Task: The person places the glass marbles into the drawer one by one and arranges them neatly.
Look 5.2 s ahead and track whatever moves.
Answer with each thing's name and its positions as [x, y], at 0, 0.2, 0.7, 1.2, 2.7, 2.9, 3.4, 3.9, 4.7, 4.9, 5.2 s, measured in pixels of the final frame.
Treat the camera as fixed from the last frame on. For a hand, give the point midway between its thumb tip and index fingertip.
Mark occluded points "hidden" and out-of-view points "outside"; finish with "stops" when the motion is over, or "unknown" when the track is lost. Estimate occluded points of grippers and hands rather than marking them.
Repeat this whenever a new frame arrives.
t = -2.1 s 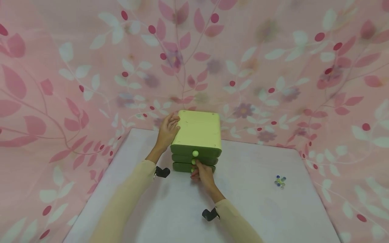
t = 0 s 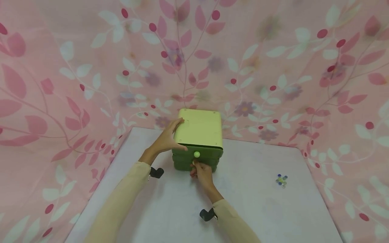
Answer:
dark green middle drawer: [196, 160] [196, 160] [196, 161] [195, 163] [195, 170] [194, 172] [194, 173] [194, 174] [195, 169] stops
right hand: [191, 165] [191, 164] [191, 165] [190, 170] [190, 186] [189, 189] [189, 193] [189, 194] [190, 183] stops

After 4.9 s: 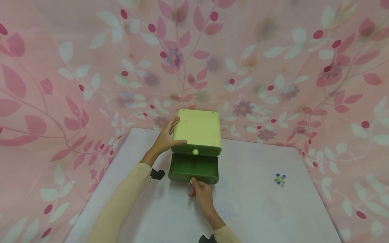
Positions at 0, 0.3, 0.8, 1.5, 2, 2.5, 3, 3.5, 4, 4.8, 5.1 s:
dark glass marble: hidden hidden hidden hidden hidden hidden hidden hidden [277, 181] [258, 167] [247, 162]
right hand: [189, 183] [190, 182] [189, 182] [214, 189] [262, 174] [279, 179] [278, 184] [278, 186] [277, 184] [259, 166] [246, 162]

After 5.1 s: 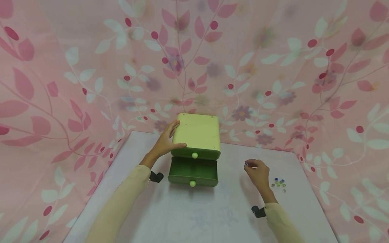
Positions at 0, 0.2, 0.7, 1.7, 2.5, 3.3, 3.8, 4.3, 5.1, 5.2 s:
dark glass marble: [246, 165] [237, 163] [218, 163] [211, 168] hidden hidden hidden hidden hidden hidden
right hand: [245, 165] [236, 162] [218, 164] [209, 169] [202, 174] [202, 175] [201, 174] [210, 172] [257, 166] [262, 167]

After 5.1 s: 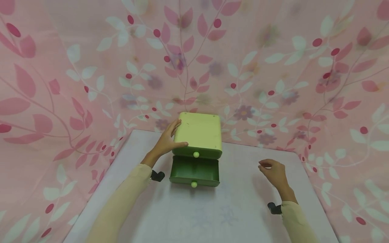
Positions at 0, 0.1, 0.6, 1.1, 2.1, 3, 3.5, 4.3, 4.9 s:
pale green glass marble: hidden hidden hidden hidden [278, 182] [260, 167] [243, 160] [223, 158] [218, 162]
right hand: [259, 166] [263, 167] [280, 178] [281, 183] [280, 184] [261, 167] [243, 159] [222, 158] [216, 162]

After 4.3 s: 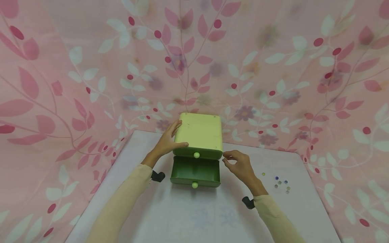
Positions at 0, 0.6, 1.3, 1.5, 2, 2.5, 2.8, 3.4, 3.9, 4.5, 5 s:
pale green glass marble: [224, 159] [218, 163] [211, 167] [209, 170] hidden hidden hidden hidden hidden hidden hidden
right hand: [223, 159] [217, 163] [209, 168] [206, 171] [202, 173] [202, 175] [203, 174] [202, 174] [204, 172] [220, 167] [242, 165]

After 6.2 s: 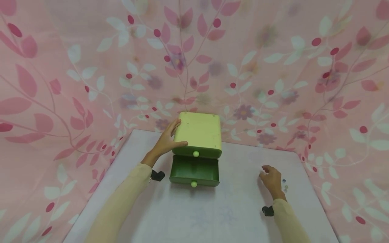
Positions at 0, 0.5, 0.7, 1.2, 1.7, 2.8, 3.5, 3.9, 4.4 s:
yellow glass marble: [262, 173] [262, 173] [262, 172] [262, 173] [261, 173] [261, 171] [252, 165] [246, 163] [235, 161]
right hand: [262, 171] [262, 173] [262, 174] [261, 176] [261, 175] [260, 173] [252, 165] [245, 163] [234, 161]

